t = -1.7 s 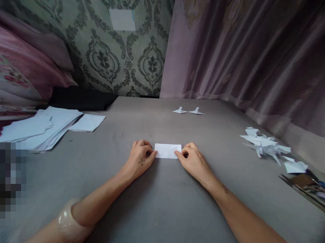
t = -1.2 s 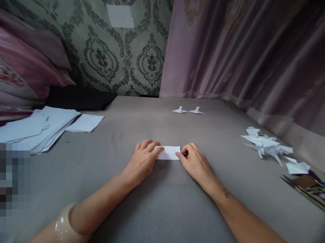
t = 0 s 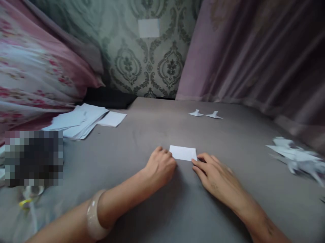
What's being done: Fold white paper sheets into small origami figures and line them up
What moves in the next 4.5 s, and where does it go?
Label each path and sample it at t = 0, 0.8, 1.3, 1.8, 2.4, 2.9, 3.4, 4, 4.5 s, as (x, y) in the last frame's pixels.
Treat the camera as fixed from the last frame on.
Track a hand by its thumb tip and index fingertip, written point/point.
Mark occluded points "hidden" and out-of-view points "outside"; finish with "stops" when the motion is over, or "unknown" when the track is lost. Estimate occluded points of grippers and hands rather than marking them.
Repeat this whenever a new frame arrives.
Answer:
small white origami paper: (183, 153) (193, 148) (181, 142) (188, 152) (188, 155) (188, 152) (186, 152) (186, 152) (189, 150)
left hand: (176, 165)/(170, 168) (187, 155)/(184, 154) (180, 140)/(178, 140) (186, 150)/(183, 151) (176, 161)/(186, 160) (183, 152)/(180, 159) (182, 154)/(179, 157) (189, 161)/(187, 156) (186, 152)/(184, 156)
right hand: (197, 168)/(192, 164) (205, 154)/(203, 147) (201, 155)/(197, 145) (198, 157)/(189, 153) (194, 162)/(189, 162) (193, 153)/(193, 160) (191, 153)/(195, 161) (194, 155)/(189, 149) (195, 155)/(189, 151)

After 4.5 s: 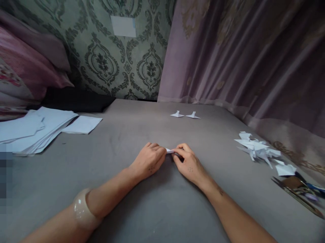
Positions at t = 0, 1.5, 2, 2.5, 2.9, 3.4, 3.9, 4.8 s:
small white origami paper: (169, 151) (170, 149) (169, 158) (172, 159) (176, 154) (181, 159) (175, 153) (171, 156)
left hand: (166, 154)/(165, 157) (172, 152)/(169, 151) (171, 150)/(169, 155) (171, 152)/(169, 156) (173, 153)/(173, 160) (181, 163)/(177, 173) (176, 156)/(175, 143) (172, 153)/(171, 152)
right hand: (175, 155)/(169, 152) (171, 154)/(167, 151) (172, 156)/(166, 156) (174, 155)/(172, 160) (176, 153)/(173, 153) (182, 150)/(175, 157) (179, 150)/(176, 142) (172, 156)/(169, 150)

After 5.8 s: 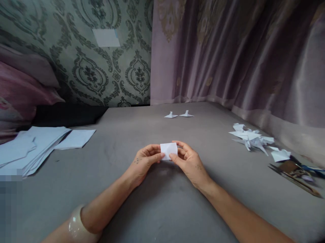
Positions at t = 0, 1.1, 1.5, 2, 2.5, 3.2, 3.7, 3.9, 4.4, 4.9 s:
small white origami paper: (169, 151) (168, 148) (168, 150) (167, 156) (166, 155) (170, 155) (166, 159) (164, 157) (162, 157) (161, 152)
left hand: (166, 154)/(164, 149) (161, 152)/(161, 140) (160, 152)/(162, 142) (161, 154)/(168, 147) (166, 152)/(170, 162) (163, 148)/(171, 152) (169, 160)/(171, 154) (167, 160)/(166, 158) (166, 154)/(165, 152) (155, 147)/(150, 141)
right hand: (170, 154)/(172, 143) (172, 155)/(165, 149) (172, 153)/(169, 143) (171, 153)/(166, 145) (170, 152)/(168, 153) (172, 149)/(169, 152) (168, 153)/(171, 146) (169, 154)/(167, 152) (165, 161)/(163, 149) (173, 151)/(172, 144)

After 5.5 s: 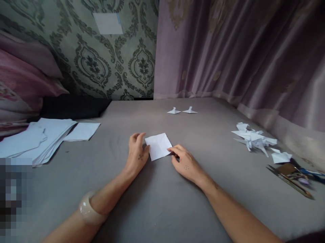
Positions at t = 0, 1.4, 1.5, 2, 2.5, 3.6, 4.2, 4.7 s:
left hand: (148, 144)/(148, 134) (166, 154)/(163, 158) (164, 153)/(163, 156) (164, 152)/(163, 154) (164, 153)/(163, 153) (158, 149)/(163, 143) (162, 153)/(166, 153) (160, 157)/(167, 156)
right hand: (175, 156)/(167, 151) (175, 156)/(171, 156) (174, 155)/(172, 156) (174, 154)/(173, 157) (178, 152)/(175, 151) (173, 160)/(164, 156) (175, 161)/(165, 159) (181, 156)/(173, 159)

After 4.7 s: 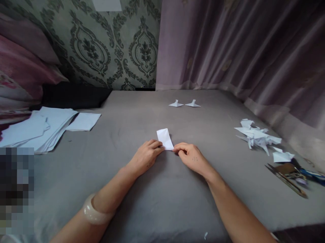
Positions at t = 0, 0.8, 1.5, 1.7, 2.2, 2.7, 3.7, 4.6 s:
left hand: (159, 151)/(167, 150) (157, 152)/(168, 150) (151, 145)/(157, 146) (150, 144)/(157, 145) (150, 144)/(157, 145) (149, 145)/(157, 146) (152, 146)/(156, 136) (161, 147)/(158, 149)
right hand: (180, 151)/(172, 153) (177, 154)/(165, 153) (159, 156)/(157, 147) (161, 156)/(158, 147) (169, 155)/(166, 153) (180, 156)/(174, 156) (173, 144)/(166, 144) (173, 148)/(170, 149)

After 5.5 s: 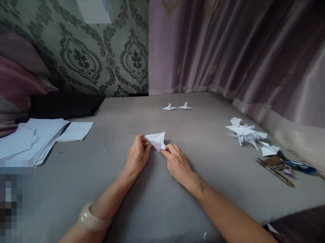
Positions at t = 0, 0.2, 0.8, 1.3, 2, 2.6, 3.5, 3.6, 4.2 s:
left hand: (149, 145)/(146, 137) (153, 146)/(154, 146) (155, 152)/(161, 152) (165, 153)/(164, 151) (162, 153)/(162, 153) (162, 152)/(163, 151) (162, 154)/(161, 157) (161, 154)/(163, 156) (156, 157)/(170, 154)
right hand: (167, 154)/(159, 153) (168, 155)/(158, 153) (173, 156)/(165, 159) (170, 151)/(166, 149) (170, 149)/(166, 149) (170, 149)/(165, 149) (172, 152)/(170, 156) (172, 153)/(170, 156) (180, 149)/(173, 149)

